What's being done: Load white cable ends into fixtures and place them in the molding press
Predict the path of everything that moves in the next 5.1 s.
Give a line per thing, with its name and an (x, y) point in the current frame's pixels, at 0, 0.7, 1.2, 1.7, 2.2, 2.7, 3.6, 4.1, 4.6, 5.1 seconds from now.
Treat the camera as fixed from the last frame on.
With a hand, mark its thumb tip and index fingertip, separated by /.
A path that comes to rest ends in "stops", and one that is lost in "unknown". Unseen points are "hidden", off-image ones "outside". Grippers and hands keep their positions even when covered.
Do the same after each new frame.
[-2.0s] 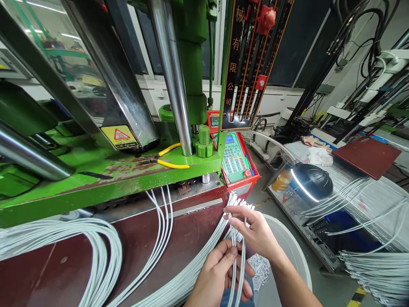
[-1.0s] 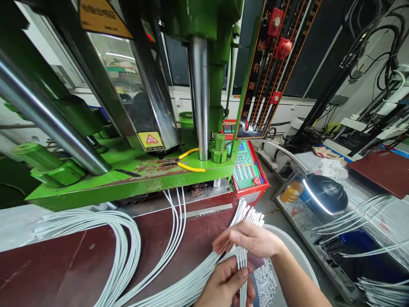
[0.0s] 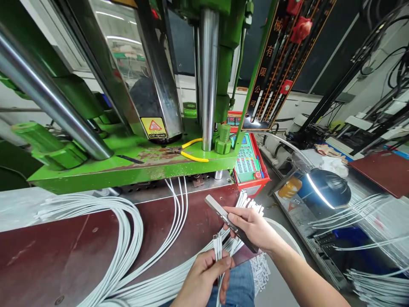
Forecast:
bunch of four white cables: (219, 260) (219, 263) (214, 263) (212, 263) (218, 268) (218, 268) (224, 265) (221, 262) (221, 261) (217, 239)
metal fixture bar: (221, 212) (219, 215) (216, 217) (215, 218) (216, 217) (215, 222) (218, 221) (216, 221) (216, 218) (208, 203)
left hand: (232, 252)/(233, 267) (227, 250)/(228, 251) (227, 250)/(228, 264) (224, 249)/(222, 266) (220, 242)/(221, 249) (220, 245)/(221, 259) (217, 244)/(220, 256) (213, 241)/(216, 250) (217, 236)/(220, 246) (177, 179)/(181, 180)
right hand: (228, 215)/(218, 211) (225, 220)/(216, 213) (224, 220)/(214, 215) (223, 221)/(213, 215) (223, 221)/(213, 214) (222, 224)/(212, 220) (226, 222)/(215, 218) (223, 222)/(214, 221) (224, 222)/(214, 217) (223, 208)/(210, 201)

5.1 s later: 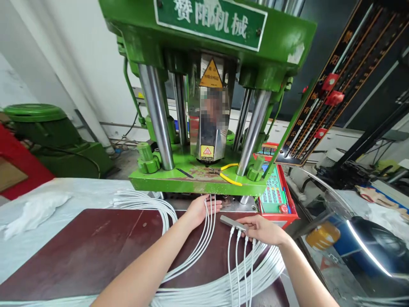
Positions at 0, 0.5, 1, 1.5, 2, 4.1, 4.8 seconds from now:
bunch of four white cables: (242, 266) (221, 264) (222, 249) stops
metal fixture bar: (235, 224) (216, 232) (225, 229) stops
bunch of four white cables: (209, 226) (204, 234) (204, 236) (203, 234) (203, 235) (212, 217) (240, 282)
metal fixture bar: hidden hidden hidden hidden hidden (208, 187) (231, 239)
left hand: (208, 194)/(212, 196) (213, 192)/(216, 195) (211, 196)/(215, 196) (212, 195)/(214, 196) (212, 195)/(215, 196) (218, 215)/(224, 216) (228, 222)/(229, 234)
right hand: (247, 234)/(234, 223) (229, 233)/(219, 230) (224, 216)/(222, 213) (217, 220)/(220, 220) (216, 220)/(219, 219) (230, 175)/(227, 182) (260, 260)/(249, 236)

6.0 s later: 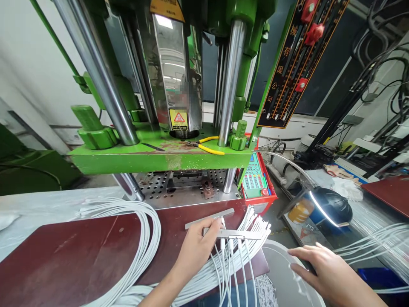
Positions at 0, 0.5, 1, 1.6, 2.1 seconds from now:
bunch of four white cables: (219, 269) (219, 269) (219, 269) (219, 269) (208, 255)
metal fixture bar: (210, 218) (210, 218) (210, 218) (210, 218) (201, 220)
bunch of four white cables: (238, 269) (256, 259) (156, 225) (139, 224) hidden
metal fixture bar: (235, 234) (245, 217) (229, 197) (196, 206) (197, 206)
left hand: (221, 219)/(223, 235) (253, 248)/(257, 250) (172, 235)/(185, 251) (131, 204)/(124, 225) unknown
right hand: (291, 256)/(287, 251) (253, 223)/(250, 225) (234, 201)/(238, 208) (202, 209)/(204, 205) (214, 220)/(210, 217)

